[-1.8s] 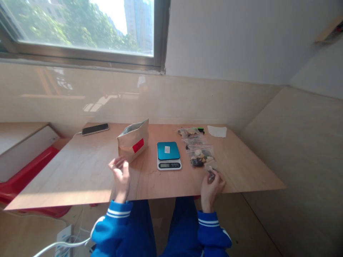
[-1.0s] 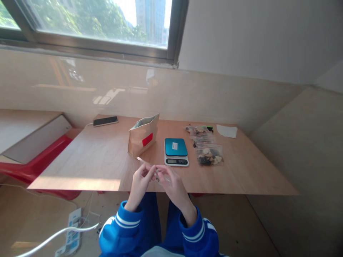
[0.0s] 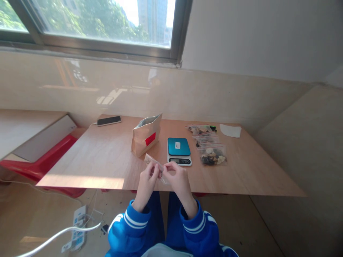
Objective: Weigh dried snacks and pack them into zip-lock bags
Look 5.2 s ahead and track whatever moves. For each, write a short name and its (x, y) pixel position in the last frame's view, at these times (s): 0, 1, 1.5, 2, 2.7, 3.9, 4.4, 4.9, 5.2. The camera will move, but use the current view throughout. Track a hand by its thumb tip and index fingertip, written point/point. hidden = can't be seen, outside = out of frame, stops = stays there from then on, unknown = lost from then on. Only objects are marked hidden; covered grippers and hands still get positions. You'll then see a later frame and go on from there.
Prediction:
small clear zip-lock bag of dried snacks: (158, 170) (154, 156) (152, 160) (153, 161) (154, 153) (145, 160) stops
bunch of brown dried snack pieces: hidden hidden (156, 158) (156, 160) (154, 115) (145, 122) hidden hidden hidden
left hand: (159, 165)/(159, 172) (146, 156)/(155, 149) (144, 156)/(152, 149) (145, 156)/(156, 153) (146, 147)/(155, 144) (144, 157)/(145, 154) stops
right hand: (163, 167)/(162, 169) (162, 158)/(155, 154) (155, 161)/(148, 158) (156, 164)/(152, 162) (152, 112)/(155, 107) (152, 118)/(142, 119) (162, 141)/(154, 137) (159, 152)/(153, 153) (159, 146)/(154, 147)

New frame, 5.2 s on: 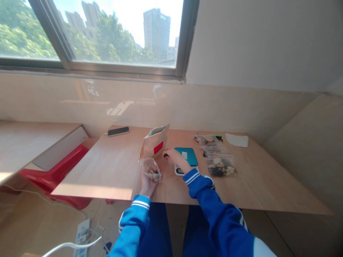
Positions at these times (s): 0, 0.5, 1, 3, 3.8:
small clear zip-lock bag of dried snacks: (151, 169) (152, 170) (150, 170) (157, 170) (158, 170)
right hand: (166, 156)/(162, 157) (159, 128)/(156, 125) (163, 162)/(159, 165) unknown

